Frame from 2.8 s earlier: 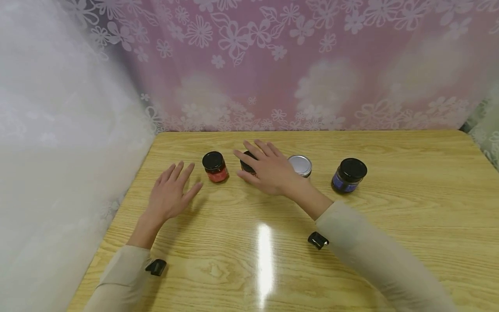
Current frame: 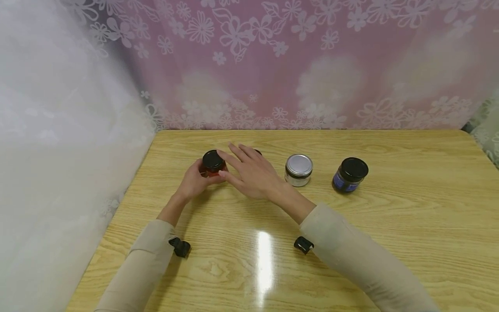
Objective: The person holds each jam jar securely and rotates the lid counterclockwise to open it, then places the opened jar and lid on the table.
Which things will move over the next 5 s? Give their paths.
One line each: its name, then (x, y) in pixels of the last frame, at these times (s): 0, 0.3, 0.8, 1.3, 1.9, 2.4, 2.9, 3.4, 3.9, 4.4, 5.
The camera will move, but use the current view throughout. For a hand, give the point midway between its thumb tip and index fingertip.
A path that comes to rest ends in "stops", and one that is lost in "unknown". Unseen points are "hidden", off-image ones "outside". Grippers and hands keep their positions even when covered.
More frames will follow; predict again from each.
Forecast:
glass jam jar with pink-red label: (214, 169) (214, 169) (214, 169) (215, 168) (214, 171) (214, 175) (222, 181) (243, 195) (258, 208) (266, 214) (268, 218)
black jar lid: (213, 159) (213, 159) (213, 159) (213, 159) (211, 162) (211, 166) (221, 170) (247, 182) (268, 198) (279, 203) (286, 209)
left hand: (223, 168) (224, 168) (226, 169) (226, 169) (227, 171) (227, 178) (233, 184) (252, 199) (266, 212) (273, 217) (277, 220)

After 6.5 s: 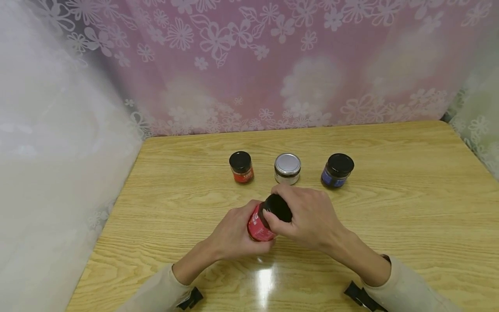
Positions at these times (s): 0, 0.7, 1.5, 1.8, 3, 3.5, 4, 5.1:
glass jam jar with pink-red label: (264, 222) (262, 225) (260, 222) (258, 223) (257, 213) stops
black jar lid: (278, 209) (276, 212) (274, 210) (274, 211) (274, 204) stops
left hand: (276, 224) (274, 229) (270, 225) (269, 225) (268, 215) stops
right hand: (276, 206) (272, 210) (270, 207) (268, 211) (270, 203) (271, 200) (271, 189) (271, 205)

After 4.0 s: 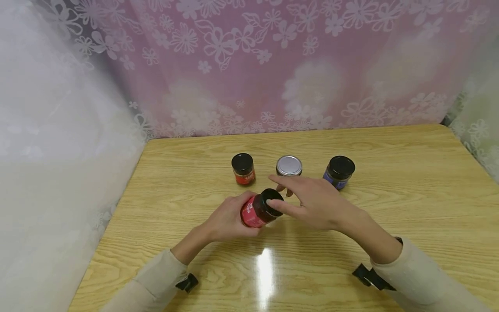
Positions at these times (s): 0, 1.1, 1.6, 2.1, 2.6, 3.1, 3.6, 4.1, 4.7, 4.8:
black jar lid: (271, 201) (274, 203) (273, 205) (274, 203) (275, 206) (276, 208) (274, 207) (274, 204) (275, 210) (276, 212)
right hand: (274, 190) (273, 205) (272, 205) (275, 202) (276, 210) (278, 213) (276, 203) (274, 207) (275, 213) (275, 214)

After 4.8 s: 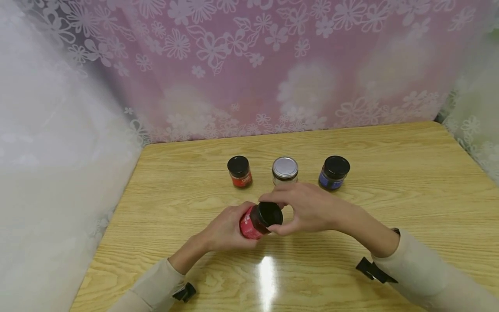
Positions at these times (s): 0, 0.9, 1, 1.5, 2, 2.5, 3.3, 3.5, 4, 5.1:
glass jam jar with pink-red label: (255, 222) (254, 222) (254, 222) (255, 225) (255, 225) (255, 222) (256, 229) (255, 229) (254, 222) (252, 232)
black jar lid: (271, 214) (268, 212) (268, 213) (271, 215) (268, 216) (268, 212) (271, 221) (270, 221) (268, 211) (269, 224)
left hand: (265, 225) (264, 225) (264, 226) (264, 229) (265, 230) (265, 227) (266, 234) (266, 232) (264, 226) (263, 236)
right hand: (270, 216) (269, 215) (269, 215) (269, 218) (268, 216) (270, 216) (272, 223) (271, 222) (267, 210) (269, 227)

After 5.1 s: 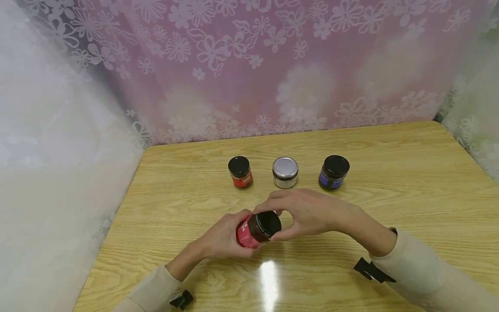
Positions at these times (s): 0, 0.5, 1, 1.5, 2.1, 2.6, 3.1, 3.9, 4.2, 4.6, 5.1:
glass jam jar with pink-red label: (253, 231) (250, 231) (248, 229) (238, 222) (221, 204) (215, 193) (210, 182) (213, 178) (214, 177) (215, 177) (212, 174)
black jar lid: (268, 223) (266, 223) (268, 214) (265, 205) (258, 205) (255, 210) (253, 212) stops
left hand: (263, 235) (260, 237) (258, 234) (248, 227) (231, 209) (225, 198) (220, 188) (220, 182) (222, 182) (222, 181) (220, 178)
right hand: (268, 226) (266, 227) (269, 218) (267, 206) (261, 206) (258, 210) stops

